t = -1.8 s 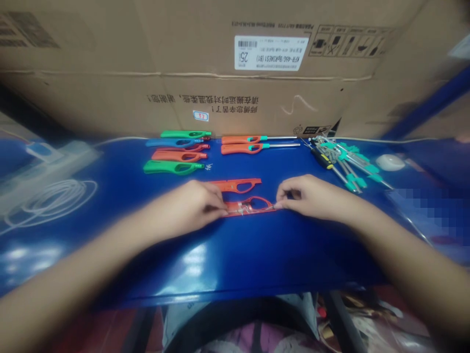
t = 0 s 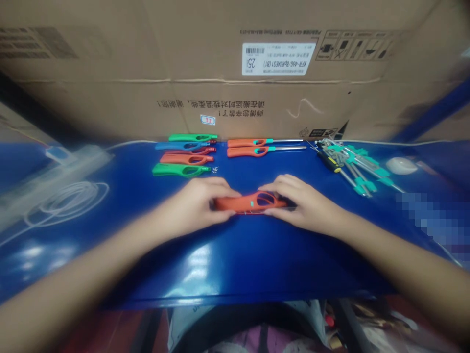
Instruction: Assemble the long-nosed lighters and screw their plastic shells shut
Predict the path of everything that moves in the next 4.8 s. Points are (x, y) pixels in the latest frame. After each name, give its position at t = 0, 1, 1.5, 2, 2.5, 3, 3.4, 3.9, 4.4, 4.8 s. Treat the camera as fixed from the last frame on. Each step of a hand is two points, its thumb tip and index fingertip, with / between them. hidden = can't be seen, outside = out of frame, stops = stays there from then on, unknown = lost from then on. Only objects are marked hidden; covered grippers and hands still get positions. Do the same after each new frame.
orange lighter body half with mechanism: (246, 210) (246, 210) (246, 204) (249, 201) (250, 196) (246, 204) (246, 203) (247, 199) (242, 190) (244, 194)
orange lighter cover half: (245, 202) (246, 205) (246, 201) (249, 198) (250, 193) (246, 202) (246, 201) (247, 197) (242, 188) (244, 192)
metal lighter nozzle with teal collar: (291, 207) hidden hidden hidden (335, 179) (322, 181) (320, 181) (306, 179) (295, 176) (286, 188)
left hand: (233, 212)/(244, 200) (229, 215)/(237, 205) (235, 211)/(237, 204) (241, 207)/(235, 202) (243, 207)/(244, 187) (246, 215)/(247, 199) (247, 215)/(247, 200) (244, 212)/(246, 198) (237, 199)/(238, 193) (239, 203)/(241, 196)
right hand: (266, 212)/(259, 194) (266, 214)/(258, 199) (271, 204)/(266, 199) (270, 202)/(272, 199) (280, 188)/(279, 190) (271, 213)/(263, 198) (269, 205)/(269, 201) (283, 192)/(280, 193) (291, 183)/(291, 174) (285, 193)/(276, 187)

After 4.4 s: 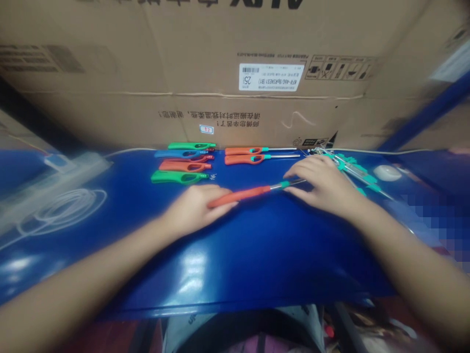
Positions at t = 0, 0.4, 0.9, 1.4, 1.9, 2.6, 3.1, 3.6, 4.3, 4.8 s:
orange lighter body half with mechanism: (239, 197) (241, 201) (240, 205) (243, 209) (247, 205) (247, 205) (246, 208) (244, 210) (252, 209) (261, 217)
orange lighter cover half: (239, 195) (241, 199) (240, 204) (243, 207) (247, 203) (247, 203) (246, 206) (244, 208) (252, 207) (261, 215)
metal lighter nozzle with teal collar: (289, 183) (281, 194) (278, 201) (276, 200) (289, 198) (298, 195) (304, 196) (310, 198) (293, 203) (300, 206)
black and yellow screwdriver: (322, 169) (322, 169) (322, 169) (322, 169) (322, 169) (330, 159) (257, 184) (249, 189) (273, 166) (289, 171)
left hand: (235, 205)/(236, 200) (237, 209)/(238, 202) (238, 215)/(230, 218) (242, 217)/(240, 212) (235, 212)/(234, 202) (231, 212)/(229, 205) (232, 216)/(231, 207) (234, 218)/(232, 207) (237, 219)/(242, 204) (247, 232)/(253, 212)
right hand: (286, 190)/(286, 181) (281, 199)/(272, 193) (277, 203)/(272, 200) (274, 202)/(273, 202) (280, 202)/(283, 198) (323, 162)/(324, 160) (263, 192)/(254, 179) (260, 197)/(246, 184) (280, 169)/(279, 162) (303, 152)/(294, 166)

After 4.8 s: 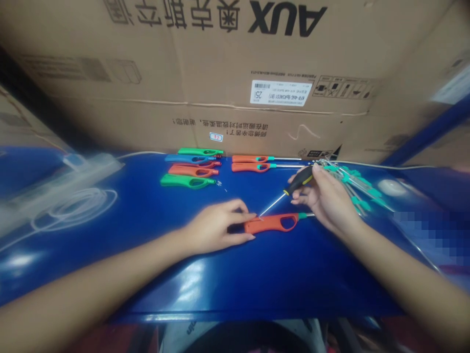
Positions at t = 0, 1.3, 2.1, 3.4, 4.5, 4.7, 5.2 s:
metal lighter nozzle with teal collar: (307, 216) (309, 214) (305, 214) (304, 214) (330, 210) (331, 212) (310, 219)
black and yellow screwdriver: (297, 181) (301, 188) (299, 189) (297, 190) (277, 199) (278, 201) (288, 206)
left hand: (253, 239)/(259, 219) (256, 227)/(256, 228) (261, 238)/(262, 232) (258, 239)/(259, 222) (251, 238)/(258, 223) (255, 240)/(259, 228) (262, 250)/(267, 233)
right hand: (311, 164)/(301, 176) (300, 189)/(297, 174) (279, 212)/(304, 161) (277, 213)/(309, 164) (268, 223)/(281, 181) (266, 222)/(277, 184) (272, 215)/(271, 185)

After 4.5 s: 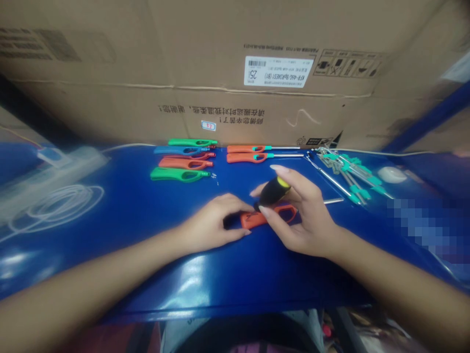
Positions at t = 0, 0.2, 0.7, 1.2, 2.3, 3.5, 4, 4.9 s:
orange lighter body half with mechanism: (258, 221) (256, 222) (264, 226) (267, 225) stops
orange lighter cover half: (258, 219) (256, 220) (264, 224) (267, 223) stops
metal lighter nozzle with teal collar: (330, 201) (332, 203) (309, 211) hidden (308, 210) (312, 210) hidden hidden
black and yellow screwdriver: (273, 192) (274, 194) (284, 199) (277, 194) (277, 206) (285, 200) (280, 192) (278, 195)
left hand: (247, 231)/(255, 216) (251, 234)/(255, 221) (259, 244)/(264, 226) (255, 243)/(262, 225) stops
right hand: (265, 216)/(279, 170) (263, 216)/(273, 174) (269, 209)/(266, 176) (289, 199)/(266, 171) (282, 214)/(268, 181) (279, 203)/(270, 180) (293, 190)/(270, 158) (280, 198)/(268, 172)

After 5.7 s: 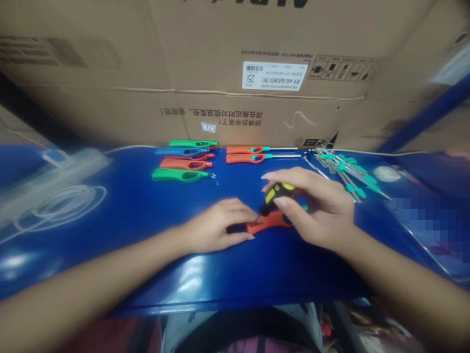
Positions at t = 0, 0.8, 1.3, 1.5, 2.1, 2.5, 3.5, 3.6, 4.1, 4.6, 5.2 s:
orange lighter body half with mechanism: (266, 223) (264, 224) (266, 225) (267, 227) (250, 222) (242, 206) (245, 156) stops
orange lighter cover half: (266, 221) (264, 222) (266, 223) (267, 225) (248, 220) (242, 205) (245, 155) stops
metal lighter nozzle with teal collar: (305, 208) (304, 208) (337, 216) (352, 220) (330, 207) (336, 206) (287, 154) stops
black and yellow screwdriver: (275, 196) (274, 202) (275, 200) (277, 198) (277, 206) (274, 199) (331, 155) (328, 163) (317, 178) (314, 178) hidden
blue lighter shell half: (182, 151) (182, 151) (182, 151) (182, 151) (182, 151) (182, 151) (182, 151) (182, 151) (182, 151) (182, 151) (194, 145)
left hand: (255, 239)/(264, 225) (256, 239)/(261, 226) (253, 237)/(260, 223) (253, 237)/(260, 223) (245, 229)/(252, 219) (246, 210)/(249, 206) (239, 151)/(237, 150) (239, 149)/(238, 148) (242, 147)/(240, 146) (246, 146)/(248, 145) (195, 153)/(192, 152)
right hand: (276, 200)/(264, 179) (271, 210)/(257, 194) (271, 204)/(262, 194) (274, 204)/(260, 183) (268, 221)/(261, 185) (268, 208)/(254, 204) (329, 161)/(321, 162) (325, 169)/(317, 170) (323, 189)/(312, 182) (317, 185)/(311, 180) (313, 184)/(313, 180)

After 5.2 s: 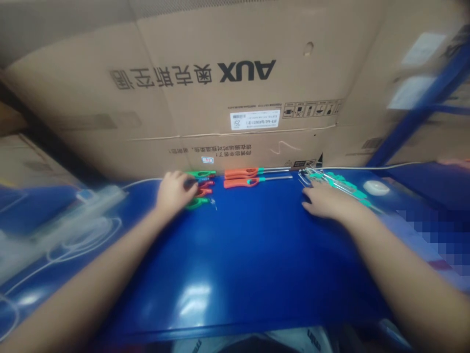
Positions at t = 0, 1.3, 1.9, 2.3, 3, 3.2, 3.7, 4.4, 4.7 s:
blue lighter shell half: (192, 181) (250, 221) (251, 222) (251, 219) (254, 216) (251, 216) (252, 219) (251, 220) (255, 220)
blue lighter shell half: hidden (251, 224) (252, 225) (253, 223) (263, 229) (259, 240) (256, 236) (252, 235) (257, 237)
left hand: (197, 183)/(194, 182) (245, 231)/(247, 215) (246, 230)/(247, 218) (246, 224)/(247, 217) (238, 223)/(242, 209) (240, 223)/(243, 211) (242, 236)/(254, 226) (233, 232)/(248, 226) (231, 231)/(247, 225)
right hand: (304, 203)/(305, 199) (272, 232)/(281, 229) (271, 234)/(282, 227) (269, 228)/(279, 226) (273, 216)/(284, 224) (271, 232)/(284, 234) (270, 231)/(262, 224) (267, 231)/(266, 231) (283, 202)/(278, 202)

